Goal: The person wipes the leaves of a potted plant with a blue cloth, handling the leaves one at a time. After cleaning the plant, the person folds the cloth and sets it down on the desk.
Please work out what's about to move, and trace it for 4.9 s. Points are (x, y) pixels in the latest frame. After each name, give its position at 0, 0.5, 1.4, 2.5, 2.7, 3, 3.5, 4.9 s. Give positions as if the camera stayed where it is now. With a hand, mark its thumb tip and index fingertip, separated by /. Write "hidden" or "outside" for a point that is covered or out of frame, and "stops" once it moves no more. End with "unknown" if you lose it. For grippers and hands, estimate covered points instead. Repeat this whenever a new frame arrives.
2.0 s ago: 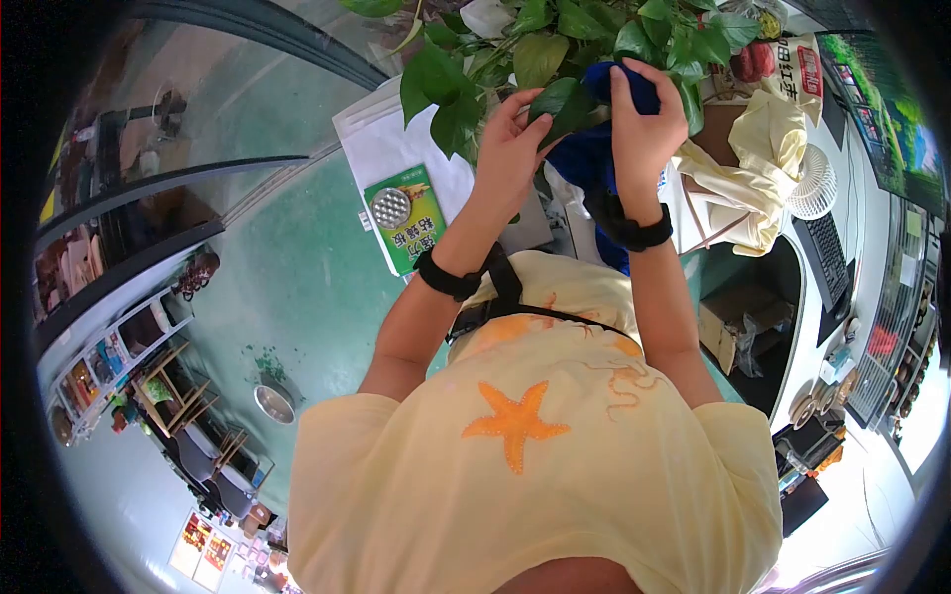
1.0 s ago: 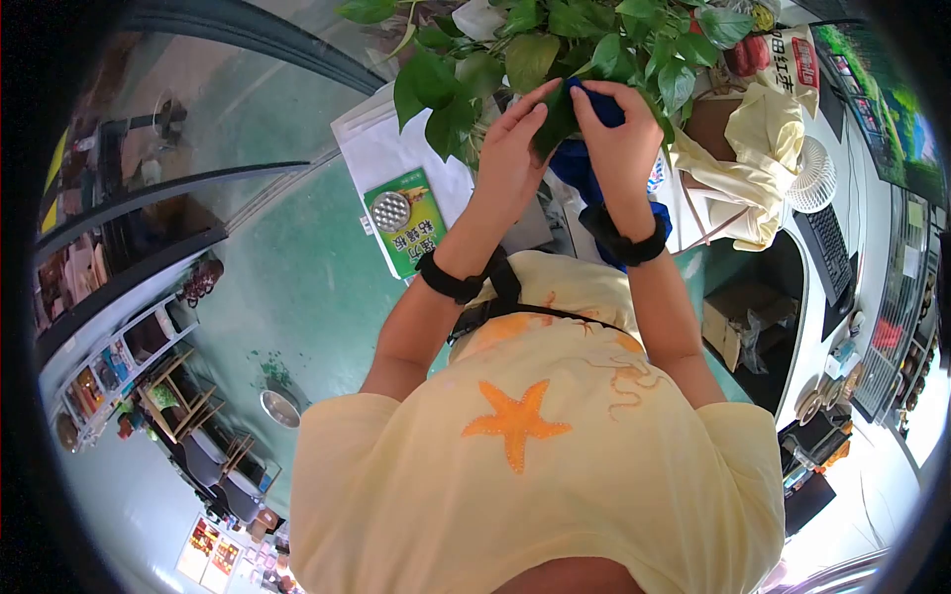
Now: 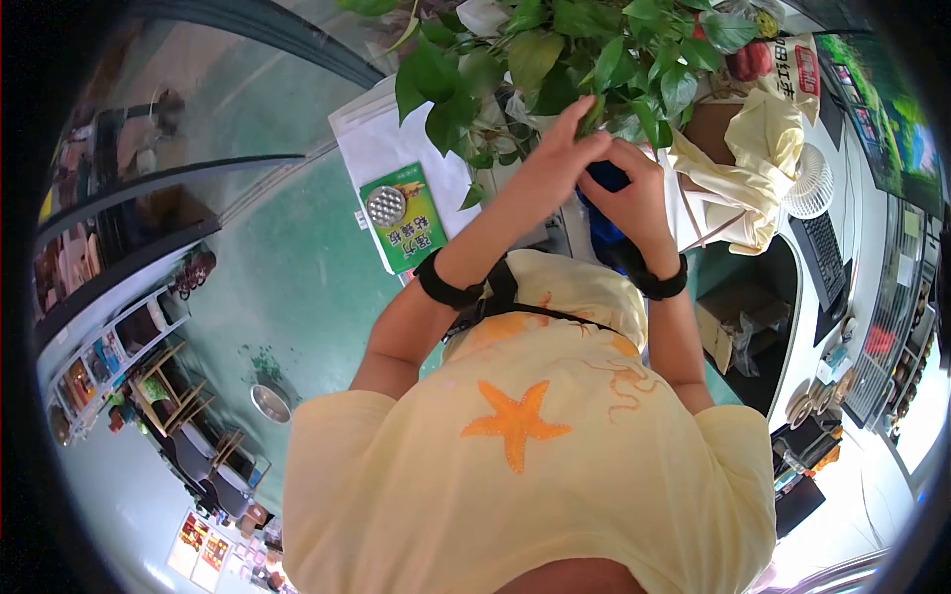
blue cloth: (606, 200) (612, 188) (586, 163) (567, 177) (565, 177) (572, 176) stops
left hand: (599, 134)/(587, 100) (607, 137)/(596, 101) (558, 90)/(565, 89) (535, 85)/(544, 83) (536, 86)/(546, 83) stops
right hand: (579, 173)/(587, 153) (619, 94)/(622, 89) (609, 78)/(620, 71) (544, 94)/(556, 77) (537, 72)/(561, 55) (553, 82)/(556, 68) (553, 85)/(553, 73) (557, 71)/(565, 65)

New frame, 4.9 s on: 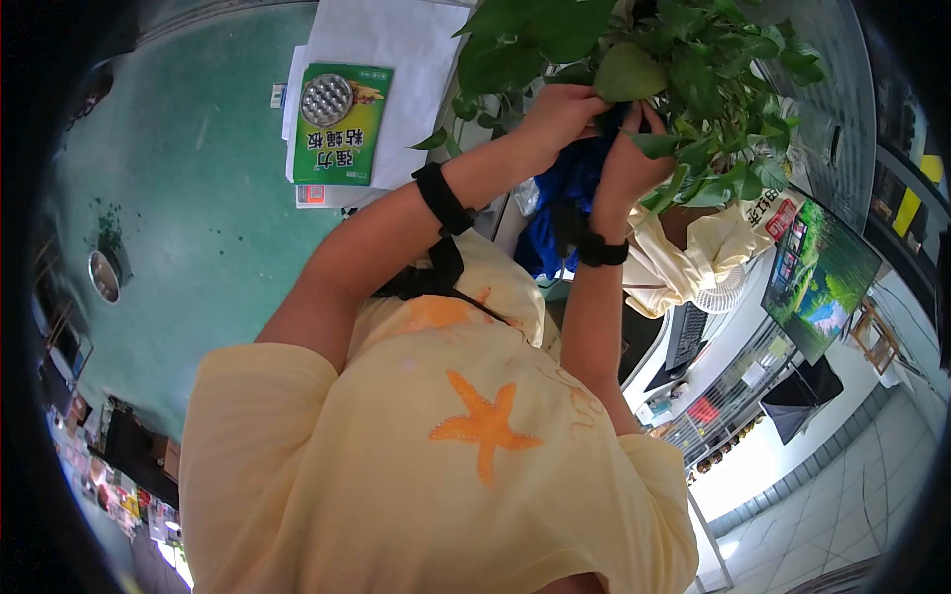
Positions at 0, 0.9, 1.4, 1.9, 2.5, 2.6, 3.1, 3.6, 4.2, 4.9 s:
blue cloth: (569, 187) (565, 216) (586, 194) (579, 189) (570, 193) (569, 194) (565, 201) (576, 203) (564, 208) (565, 206)
left hand: (609, 99)/(615, 101) (623, 127)/(632, 118) (592, 123)/(595, 98) (623, 109)/(610, 93) (611, 106)/(596, 102) (612, 108)/(595, 104) (600, 108)/(598, 114) (589, 117)/(593, 118) (580, 97)/(597, 109) (584, 115)/(588, 113)
right hand: (633, 101)/(640, 100) (581, 174)/(594, 163) (654, 119)/(660, 111) (667, 127)/(665, 122) (631, 112)/(659, 112) (628, 110)/(659, 112) (614, 115)/(632, 111) (652, 132)/(654, 125) (596, 136)/(608, 122) (604, 142)/(613, 131)

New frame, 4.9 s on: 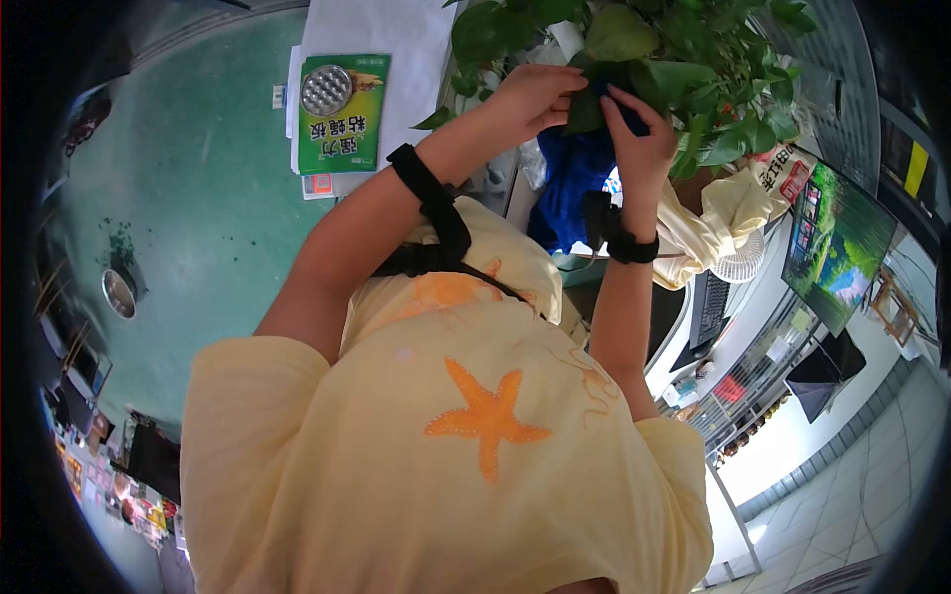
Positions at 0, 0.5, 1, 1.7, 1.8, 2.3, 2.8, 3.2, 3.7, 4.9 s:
left hand: (583, 77)/(587, 76) (594, 83)/(597, 79) (572, 68)/(596, 57) (607, 68)/(605, 61) (609, 63)/(606, 59) (595, 47)/(609, 62) (595, 47)/(613, 60) (603, 91)/(611, 68) (601, 75)/(607, 60) (599, 69)/(609, 63)
right hand: (606, 102)/(614, 91) (578, 156)/(580, 139) (610, 114)/(617, 102) (608, 92)/(628, 86) (608, 93)/(627, 88) (619, 73)/(634, 68) (627, 83)/(641, 81) (642, 83)/(658, 92) (609, 88)/(624, 84) (602, 85)/(617, 89)

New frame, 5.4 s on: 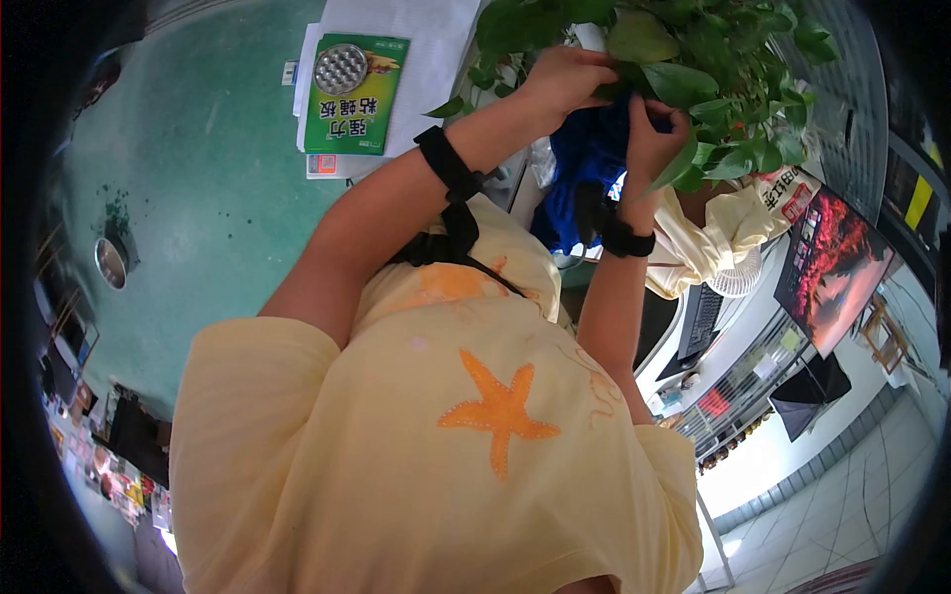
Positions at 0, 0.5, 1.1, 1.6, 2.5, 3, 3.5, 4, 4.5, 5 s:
blue cloth: (588, 159) (592, 154) (594, 162) (590, 167) (630, 244) (623, 315) (636, 295) (701, 349) (578, 247) (579, 226)
left hand: (617, 73)/(624, 68) (619, 81)/(629, 69) (630, 90)/(637, 85) (609, 54)/(623, 68) (597, 201)/(632, 161) (557, 251)/(558, 239) (656, 323)/(665, 313) (420, 113)/(438, 117) (432, 102)/(438, 99) (478, 140)/(474, 126)
right hand: (634, 94)/(644, 101) (635, 96)/(643, 87) (660, 88)/(671, 94) (622, 102)/(629, 97) (677, 268)/(708, 254) (679, 363)/(694, 361) (620, 271)/(668, 237) (781, 430)/(805, 419) (617, 233)/(630, 234) (508, 178)/(530, 154)

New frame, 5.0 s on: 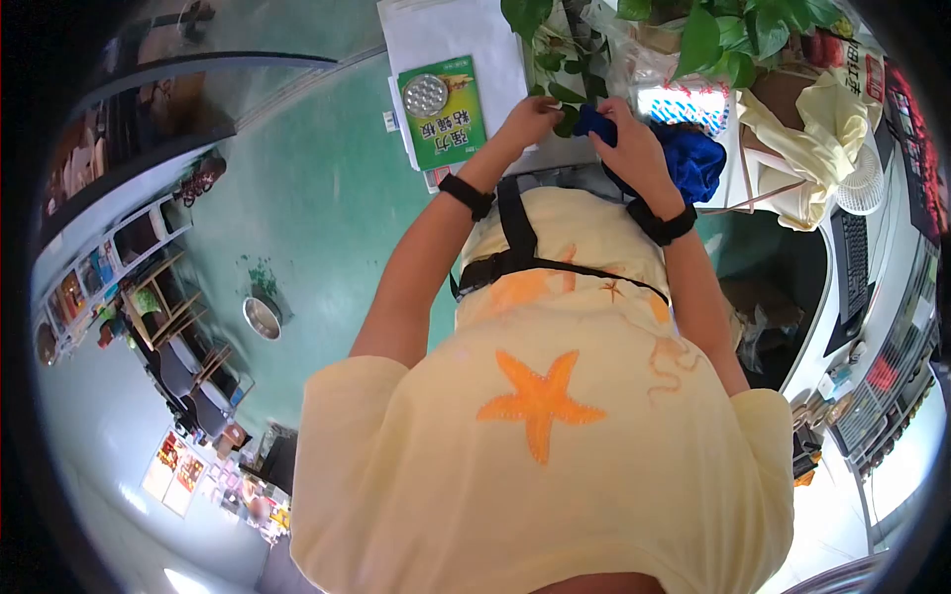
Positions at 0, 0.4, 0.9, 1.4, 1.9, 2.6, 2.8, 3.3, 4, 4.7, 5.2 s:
blue cloth: (679, 157) (673, 159) (678, 157) (672, 159) (679, 156) (671, 159) (674, 157) (668, 158) (644, 148) (638, 149) (619, 139)
left hand: (562, 114)/(557, 107) (549, 98)/(556, 101) (509, 90)/(520, 92) (514, 94)/(529, 96) (530, 100)/(535, 70) (573, 89)/(566, 71) (547, 86)/(545, 70) (544, 71)/(548, 67) (588, 104)/(589, 98) (576, 70)/(574, 61) (550, 94)/(544, 79)
right hand: (596, 133)/(604, 104) (569, 121)/(564, 96) (592, 118)/(593, 95) (570, 127)/(558, 108) (616, 140)/(614, 123) (566, 87)/(574, 70) (600, 70)/(608, 59) (556, 97)/(557, 84) (659, 99)/(667, 88) (637, 104)/(645, 88) (605, 88)/(606, 71)

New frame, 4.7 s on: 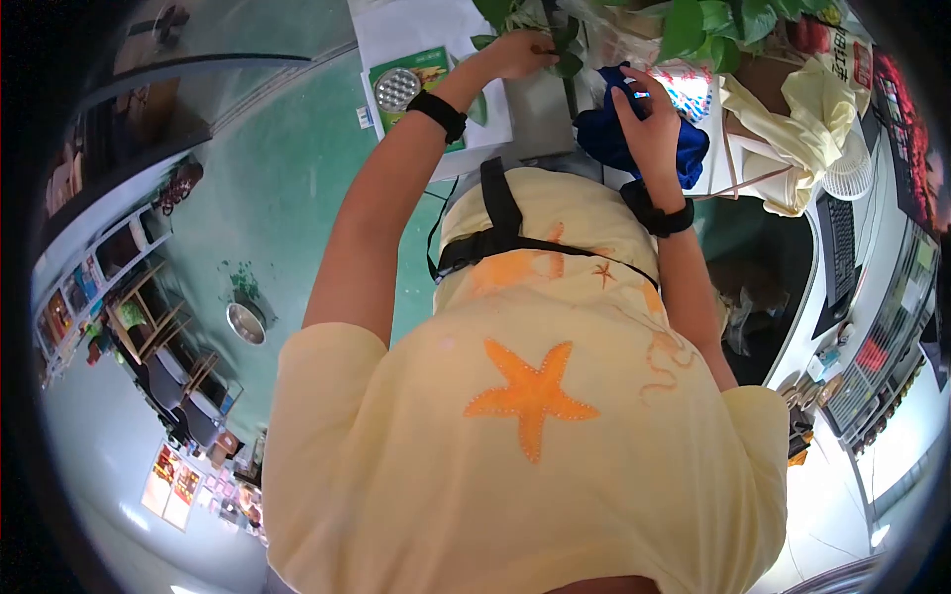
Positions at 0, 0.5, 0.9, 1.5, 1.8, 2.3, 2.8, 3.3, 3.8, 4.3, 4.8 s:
blue cloth: (618, 137) (598, 127) (643, 144) (646, 141) (647, 146) (595, 125) (585, 129) (589, 130) (624, 132) stops
left hand: (552, 58)/(551, 48) (526, 84)/(519, 68) (529, 91)/(515, 74) (511, 82)/(515, 73) (510, 80)/(516, 62) (508, 73)/(512, 59) (521, 81)/(524, 71) (514, 84)/(510, 80) (541, 41)/(553, 21) (547, 45)/(550, 30) (516, 42)/(520, 41)
right hand: (617, 91)/(625, 74) (583, 75)/(584, 58) (528, 85)/(522, 67) (558, 74)/(554, 53) (532, 107)/(517, 75) (578, 79)/(574, 64) (554, 91)/(537, 71) (556, 98)/(534, 84) (616, 100)/(602, 72) (624, 105)/(612, 79) (624, 104)/(611, 79)

